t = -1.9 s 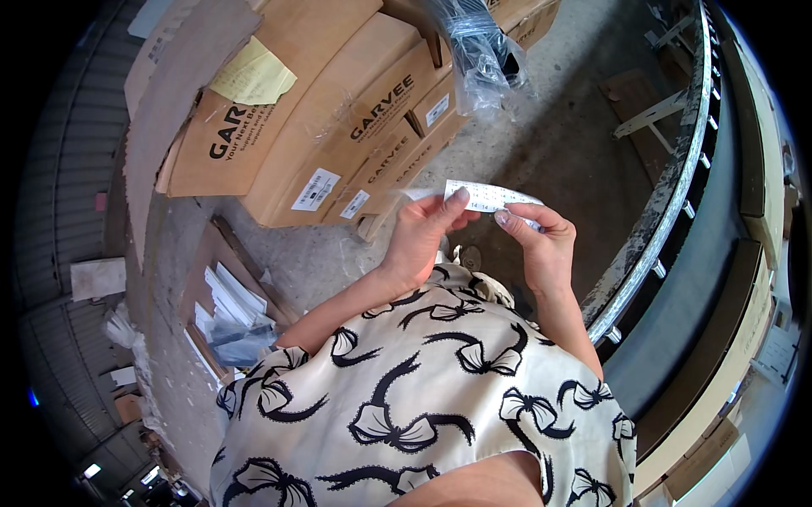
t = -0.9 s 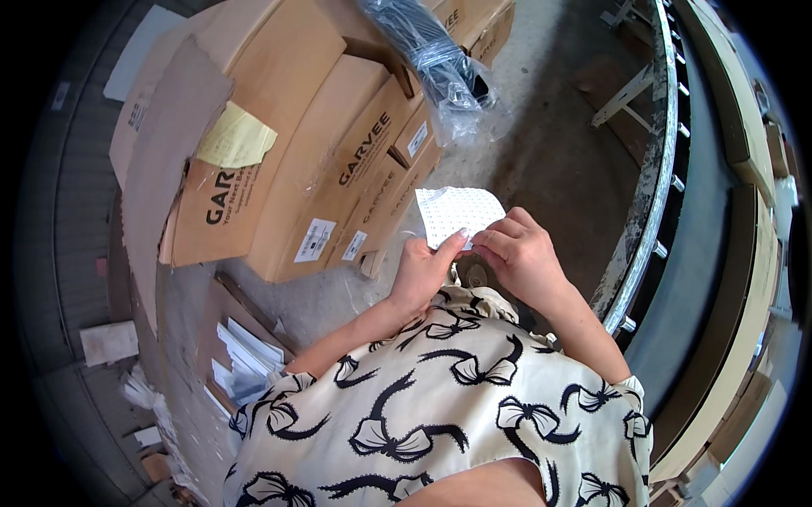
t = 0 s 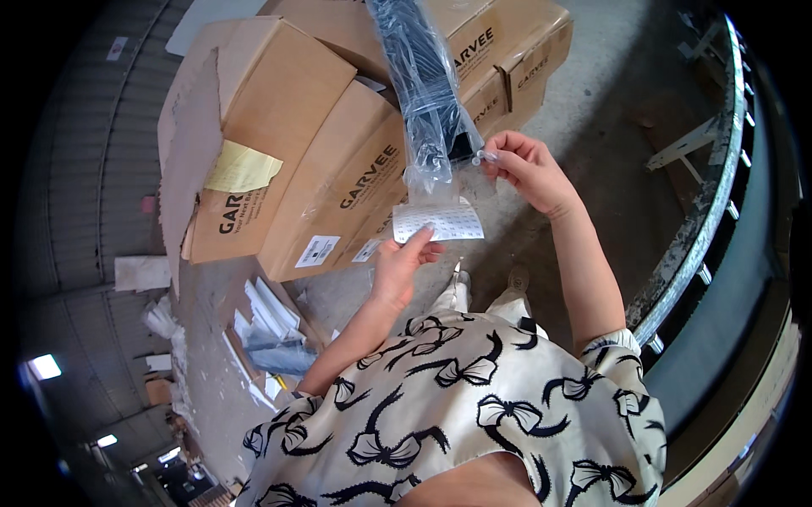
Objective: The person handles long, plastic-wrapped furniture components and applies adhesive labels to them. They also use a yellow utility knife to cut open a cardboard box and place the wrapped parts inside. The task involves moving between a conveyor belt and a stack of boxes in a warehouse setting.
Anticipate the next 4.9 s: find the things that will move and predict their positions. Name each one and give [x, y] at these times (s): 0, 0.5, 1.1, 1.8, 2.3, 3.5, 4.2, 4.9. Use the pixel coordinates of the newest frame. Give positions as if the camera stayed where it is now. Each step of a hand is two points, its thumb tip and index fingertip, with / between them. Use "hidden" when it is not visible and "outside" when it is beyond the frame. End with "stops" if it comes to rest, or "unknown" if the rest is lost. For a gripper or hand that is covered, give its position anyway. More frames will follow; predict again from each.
white sheet of number stickers: [438, 222] [446, 248] [441, 243] [438, 250] [431, 255] [367, 163] [379, 121] [369, 133]
long black plastic-wrapped parts: [415, 63] [415, 63] [423, 72] [423, 72] [422, 72] [410, 70] [394, 56] [371, 51]
left hand: [428, 232]/[433, 230] [435, 259]/[442, 258] [430, 261]/[437, 258] [426, 260]/[432, 256] [420, 268]/[426, 262] [371, 179]/[384, 166] [388, 147]/[402, 132] [403, 147]/[402, 137]
right hand: [495, 157]/[489, 155] [477, 177]/[472, 179] [479, 145]/[476, 146] [469, 131]/[469, 127] [472, 133]/[473, 129] [446, 162]/[448, 150] [446, 148]/[452, 139] [458, 152]/[461, 144]

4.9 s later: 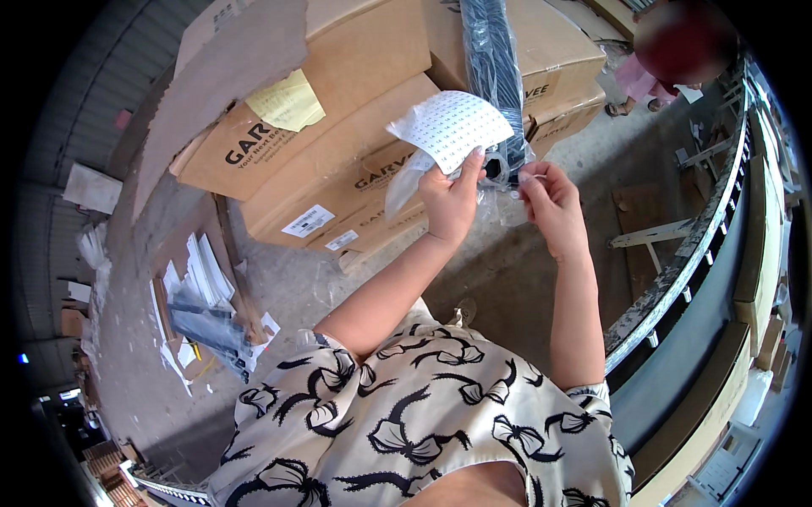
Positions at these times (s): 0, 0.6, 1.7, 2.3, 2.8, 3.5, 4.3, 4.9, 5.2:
white sheet of number stickers: [452, 127] [440, 145] [414, 162] [419, 177] [428, 220] [442, 276] [430, 295] [453, 289] [465, 291]
long black plastic-wrapped parts: [490, 61] [493, 77] [498, 82] stops
left hand: [479, 154]/[477, 145] [450, 174]/[454, 171] [408, 179]/[413, 168] [405, 199]/[415, 191] [416, 250]/[428, 244] [454, 297]/[460, 276] [449, 301]/[458, 288] [466, 302]/[474, 283] [478, 292]/[487, 290]
right hand: [520, 179]/[521, 173] [508, 180]/[529, 173] [506, 184]/[521, 194] [506, 229]/[503, 232] [450, 268]/[464, 245] [469, 314]/[470, 308] [464, 319]/[467, 310] [480, 321]/[486, 309] [491, 319]/[498, 307]

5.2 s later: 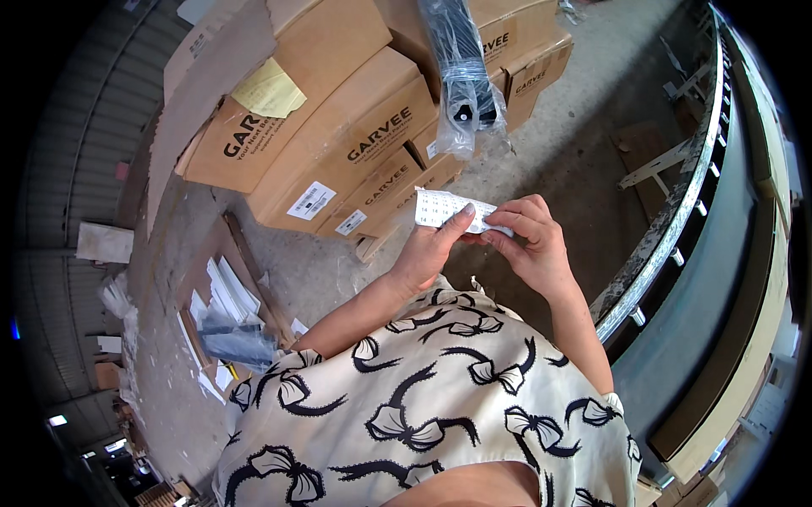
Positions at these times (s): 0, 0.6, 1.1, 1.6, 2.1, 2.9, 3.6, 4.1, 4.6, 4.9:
white sheet of number stickers: [457, 212] [452, 201] [410, 209] [383, 150] [451, 72] [498, 73] [488, 41] [486, 67] [490, 68] [463, 61]
long black plastic-wrapped parts: [455, 44] [455, 44] [455, 44] [449, 40] [458, 37] [459, 32] [463, 41] [453, 42] [461, 38] [443, 34]
left hand: [468, 208]/[480, 209] [462, 219]/[469, 205] [403, 201]/[416, 204] [370, 143]/[390, 145] [445, 64]/[459, 70] [508, 101]/[504, 96] [502, 53]/[496, 60] [502, 81]/[497, 79] [500, 94]/[496, 94] [474, 77]/[472, 81]
right hand: [491, 238]/[493, 221] [479, 239]/[477, 229] [517, 171]/[536, 150] [492, 150]/[509, 124] [487, 141]/[503, 121] [484, 138]/[481, 132] [488, 129]/[501, 116] [484, 103]/[492, 98] [500, 122]/[494, 119] [475, 116]/[471, 119]

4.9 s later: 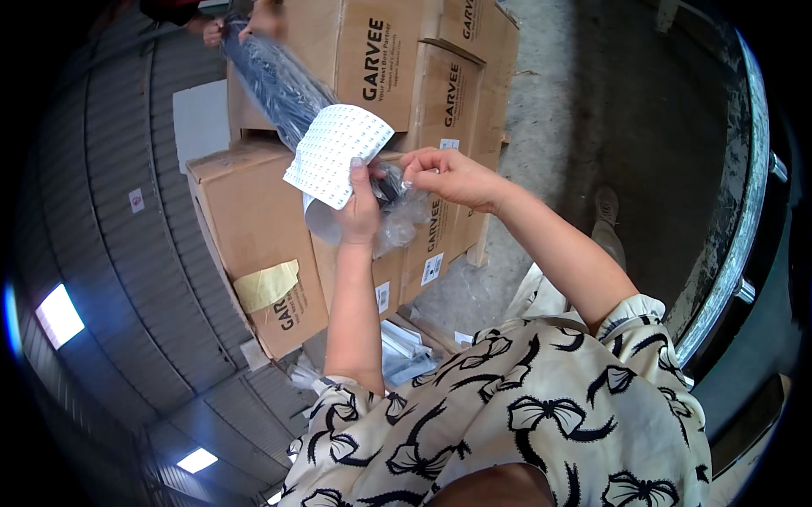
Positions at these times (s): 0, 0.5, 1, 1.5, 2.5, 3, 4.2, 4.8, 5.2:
white sheet of number stickers: [337, 153] [338, 162] [334, 160] [335, 157] [332, 173] [372, 193] [353, 214] [335, 226] [313, 270]
long black plastic-wrapped parts: [312, 119] [313, 132] [308, 130] [300, 129] [303, 132] [317, 144] [326, 141] [321, 140] [288, 152]
left hand: [362, 159]/[372, 152] [357, 172]/[370, 165] [347, 169]/[362, 160] [354, 166]/[358, 150] [360, 183]/[371, 171] [398, 214]/[393, 188] [372, 234]/[359, 202] [334, 252]/[324, 219] [321, 281]/[316, 262]
right hand: [410, 182]/[411, 187] [405, 199]/[405, 203] [396, 199]/[405, 193] [390, 142]/[378, 136] [441, 213]/[442, 168] [415, 191]/[414, 159] [406, 204]/[404, 208] [411, 198]/[410, 197] [421, 193]/[424, 183]

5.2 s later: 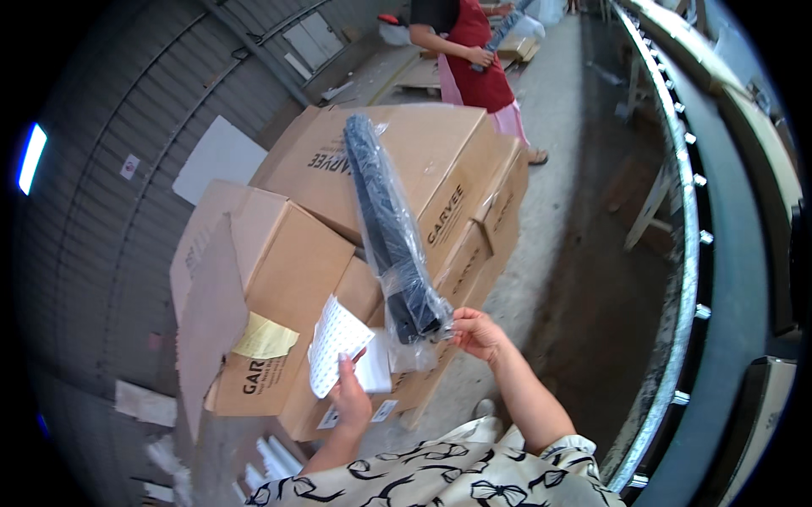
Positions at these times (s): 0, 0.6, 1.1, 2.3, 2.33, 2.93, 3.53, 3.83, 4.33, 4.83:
white sheet of number stickers: [337, 343] [374, 350] [369, 328] [359, 340] [356, 344] [372, 425] [388, 402] [377, 384] [368, 335] [371, 327]
long black plastic-wrapped parts: [390, 234] [387, 256] [387, 245] [394, 240] [392, 241] [405, 238] stops
left hand: [344, 356]/[341, 339] [373, 354]/[389, 340] [371, 335]/[387, 319] [367, 347]/[380, 332] [367, 354]/[379, 340] [383, 430]/[397, 416] [405, 410]/[414, 397] [385, 383]/[404, 377] [372, 332]/[395, 317] [379, 328]/[398, 310]
right hand: [452, 323]/[457, 316] [464, 355]/[467, 349] [436, 333]/[436, 325] [439, 338]/[441, 331] [440, 344]/[442, 337] [416, 435]/[407, 426] [421, 421]/[416, 419] [435, 394]/[438, 388] [432, 329]/[424, 308] [432, 333]/[432, 313]

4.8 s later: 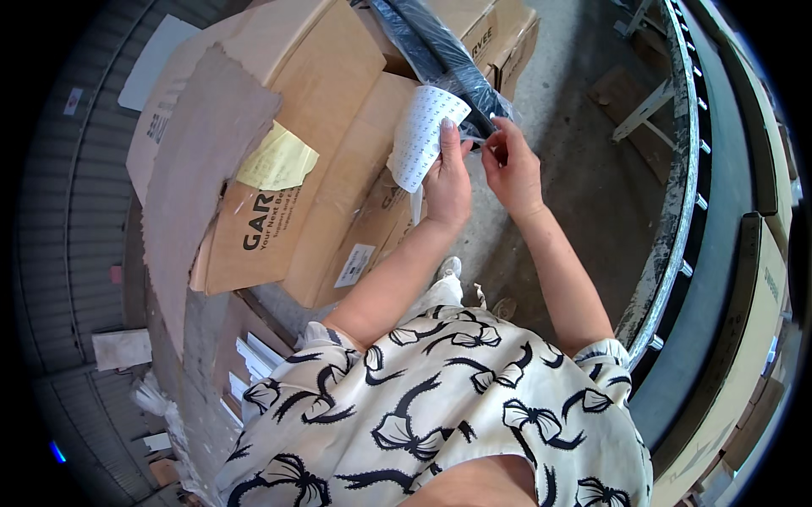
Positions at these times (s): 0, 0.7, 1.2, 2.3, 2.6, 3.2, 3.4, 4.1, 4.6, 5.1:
white sheet of number stickers: [425, 133] [438, 121] [434, 134] [421, 129] [427, 130] [428, 129] [431, 128] [425, 130] [412, 166] [443, 246]
long black plastic-wrapped parts: [438, 57] [435, 56] [438, 56] [445, 64] [446, 65] [450, 65] [447, 60] [451, 66] [459, 82] [459, 82]
left hand: [449, 126]/[453, 118] [456, 116]/[467, 111] [458, 136]/[459, 124] [434, 119]/[441, 112] [441, 123]/[448, 116] [443, 123]/[450, 114] [448, 122]/[454, 114] [447, 127]/[454, 118] [441, 181]/[449, 173] [463, 250]/[470, 244]
right hand: [486, 148]/[494, 123] [472, 166]/[473, 169] [477, 161]/[481, 165] [475, 146]/[474, 150] [480, 145]/[485, 149] [477, 151]/[476, 151] [476, 146]/[477, 150] [484, 144]/[491, 150] [489, 190]/[491, 183] [487, 261]/[486, 250]

